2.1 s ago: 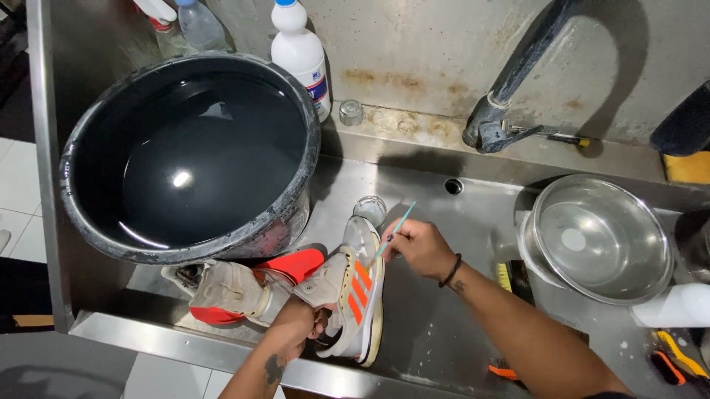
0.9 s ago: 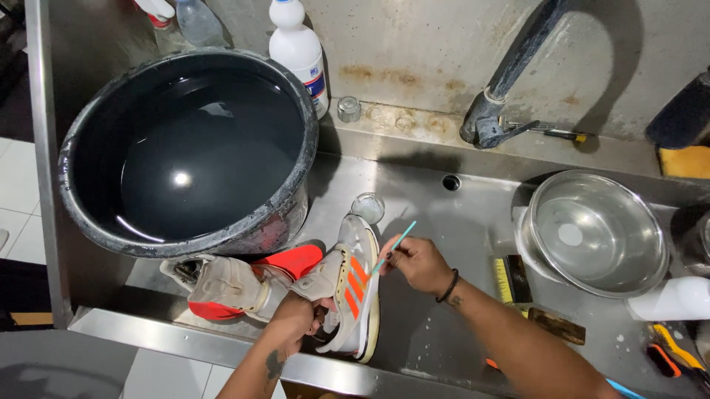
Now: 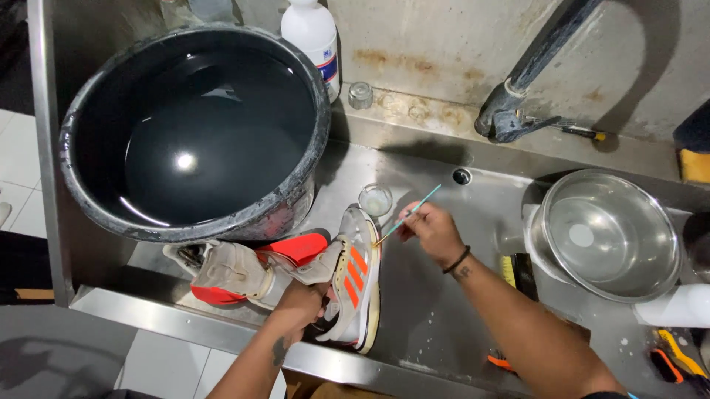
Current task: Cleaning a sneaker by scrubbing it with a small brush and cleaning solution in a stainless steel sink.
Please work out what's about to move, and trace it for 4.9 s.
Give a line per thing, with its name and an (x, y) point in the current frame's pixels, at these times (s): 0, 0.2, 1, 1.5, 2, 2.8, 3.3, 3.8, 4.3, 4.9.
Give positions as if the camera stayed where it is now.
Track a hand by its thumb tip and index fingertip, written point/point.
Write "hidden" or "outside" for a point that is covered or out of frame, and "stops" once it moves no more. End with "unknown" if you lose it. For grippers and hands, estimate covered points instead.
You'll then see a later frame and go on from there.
thin teal-handled paintbrush: (407, 216) (397, 238) (399, 254) (423, 196) (397, 233) (380, 240) (377, 245) (393, 187) (375, 238) (377, 252)
left hand: (325, 276)/(322, 297) (325, 280)/(330, 298) (332, 293)/(327, 291) (332, 275)/(331, 280) (339, 272)/(335, 280) (333, 275)/(336, 280) (333, 278)/(334, 281) (327, 274)/(336, 280) (333, 264)/(336, 272) (339, 265)/(339, 275)
right hand: (405, 214)/(401, 220) (392, 240)/(387, 246) (393, 255)/(387, 261) (417, 203)/(411, 199) (393, 238)/(391, 238) (377, 240)/(377, 238) (374, 246)/(372, 245) (393, 184)/(392, 182) (376, 234)/(379, 234) (379, 250)/(377, 247)

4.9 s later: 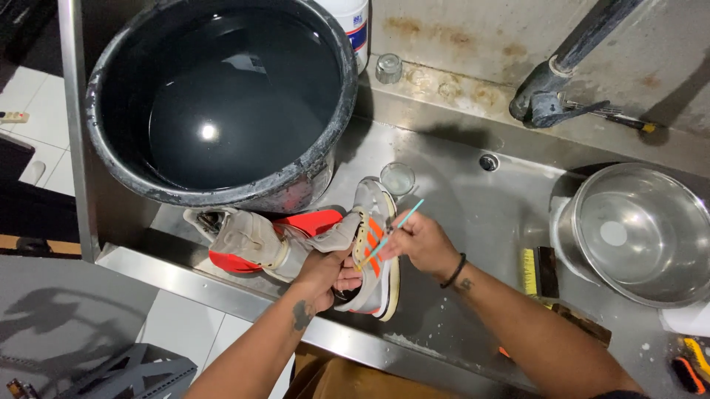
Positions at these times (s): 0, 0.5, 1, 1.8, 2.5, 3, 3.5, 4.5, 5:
grey sneaker with orange stripes: (371, 249) (371, 249) (373, 248) (378, 237) (365, 244) (367, 239) stops
thin teal-handled paintbrush: (392, 234) (395, 226) (430, 172) (409, 232) (439, 168) (396, 217) (395, 221) (408, 229) (406, 213)
left hand: (352, 244)/(351, 254) (349, 249)/(352, 260) (368, 260)/(356, 261) (392, 258)/(372, 246) (335, 245)/(348, 246) (350, 240)/(350, 247) (358, 239)/(352, 245) (354, 245)/(349, 244) (361, 246)/(353, 246)
right hand: (394, 232)/(392, 229) (392, 222)/(391, 225) (433, 172)/(429, 172) (402, 230)/(404, 233) (440, 165)/(438, 164) (396, 219)/(391, 215) (388, 224)/(387, 225) (399, 229)/(395, 235) (399, 212)/(396, 217)

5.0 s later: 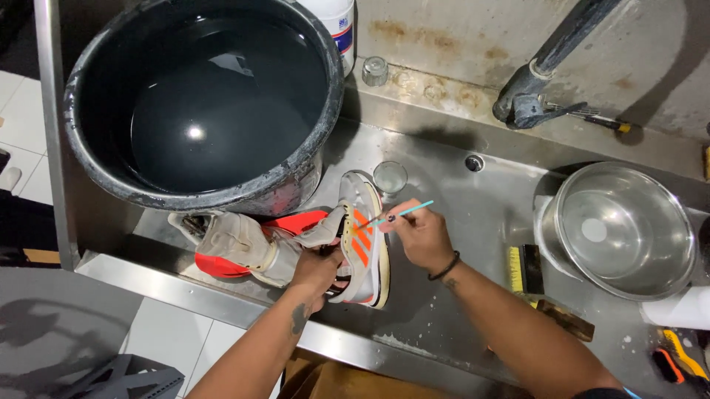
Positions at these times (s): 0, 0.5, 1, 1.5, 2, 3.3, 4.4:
thin teal-handled paintbrush: (395, 215) (407, 232) (399, 248) (428, 165) (402, 188) (402, 252) (408, 242)
left hand: (350, 248)/(343, 249) (348, 247)/(340, 247) (346, 252)/(331, 247) (340, 267)/(339, 249) (356, 260)/(361, 243) (354, 244)/(356, 258) (358, 244)/(357, 260)
right hand: (388, 214)/(386, 219) (395, 232)/(392, 238) (394, 244)/(392, 250) (428, 165)/(427, 165) (400, 186)/(402, 184) (397, 249)/(396, 253) (408, 235)/(405, 239)

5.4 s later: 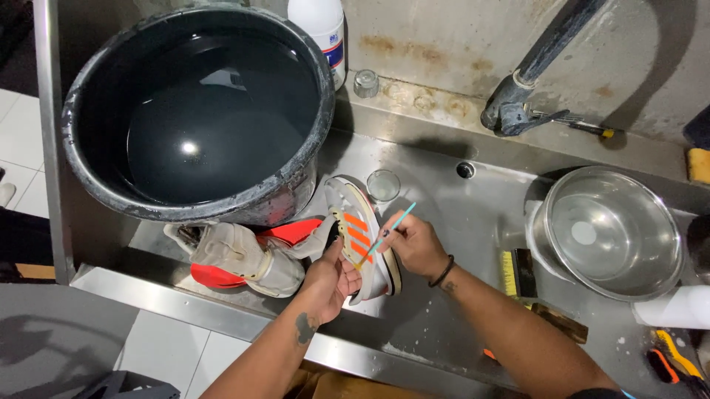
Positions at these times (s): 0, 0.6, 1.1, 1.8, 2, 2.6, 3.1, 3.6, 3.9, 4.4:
thin teal-handled paintbrush: (385, 236) (381, 231) (376, 235) (380, 228) (380, 239) (433, 174) (409, 239) (400, 253) (413, 239) (428, 231)
left hand: (339, 244)/(348, 262) (325, 236)/(363, 249) (325, 237)/(363, 250) (328, 242)/(361, 253) (329, 237)/(365, 249) (355, 245)/(363, 266) (358, 250)/(359, 266) (355, 246)/(356, 265) (349, 238)/(347, 258) (343, 233)/(352, 244)
right hand: (382, 232)/(382, 238) (377, 230)/(375, 233) (372, 233)/(372, 236) (374, 227)/(372, 230) (377, 236)/(374, 238) (433, 173)/(433, 169) (408, 237)/(405, 235) (401, 249)/(396, 251) (412, 234)/(408, 243) (426, 224)/(421, 237)

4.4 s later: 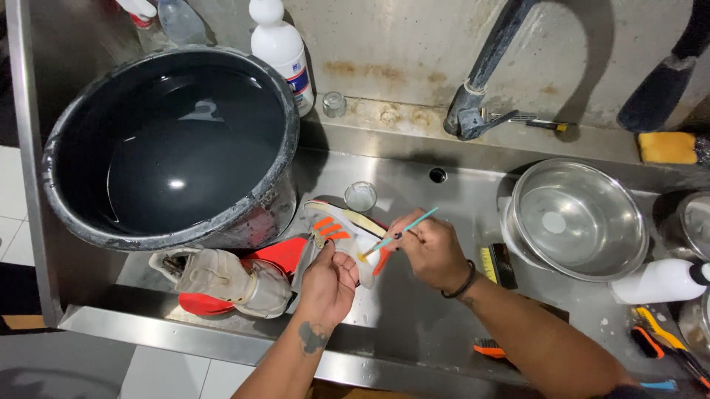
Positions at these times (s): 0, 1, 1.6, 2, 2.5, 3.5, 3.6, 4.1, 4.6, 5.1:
grey sneaker with orange stripes: (342, 236) (335, 227) (342, 225) (341, 224) (343, 221) (329, 217) (333, 217) (337, 223) (338, 222) (344, 223)
thin teal-handled paintbrush: (398, 233) (421, 174) (422, 223) (412, 240) (418, 256) (423, 183) (414, 208) (418, 234) (414, 245) (415, 252)
left hand: (327, 247)/(336, 256) (333, 235)/(323, 246) (351, 233)/(346, 244) (344, 234)/(342, 247) (333, 233)/(333, 218) (317, 232)/(312, 213) (329, 232)/(317, 240) (333, 235)/(330, 229) (331, 235)/(332, 227) (332, 234)/(341, 220)
right hand: (395, 227)/(392, 239) (418, 167)/(422, 168) (418, 221)/(419, 223) (410, 239)/(404, 238) (416, 254)/(410, 259) (425, 177)/(428, 180) (419, 206)/(425, 201) (413, 228)/(398, 243) (408, 242)/(405, 247) (413, 252)/(409, 252)

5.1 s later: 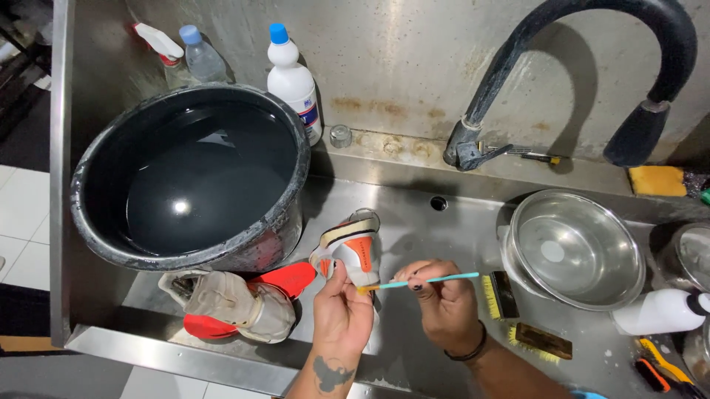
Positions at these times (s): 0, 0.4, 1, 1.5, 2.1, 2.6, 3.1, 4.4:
grey sneaker with orange stripes: (349, 252) (343, 257) (340, 261) (331, 258) (339, 261) (336, 265) (336, 264) (330, 273)
thin teal-handled paintbrush: (419, 282) (426, 269) (401, 265) (397, 213) (396, 256) (392, 267) (391, 268) (389, 251)
left hand: (338, 263)/(347, 249) (328, 267)/(328, 248) (320, 268)/(329, 251) (318, 268)/(320, 257) (318, 258)/(337, 254) (308, 264)/(330, 252) (312, 265)/(330, 254) (303, 274)/(324, 261)
right hand: (417, 281)/(414, 282) (426, 267)/(425, 270) (402, 262)/(399, 265) (397, 212)/(393, 213) (399, 251)/(396, 255) (394, 263)/(391, 267) (393, 263)/(390, 268) (387, 249)/(393, 245)

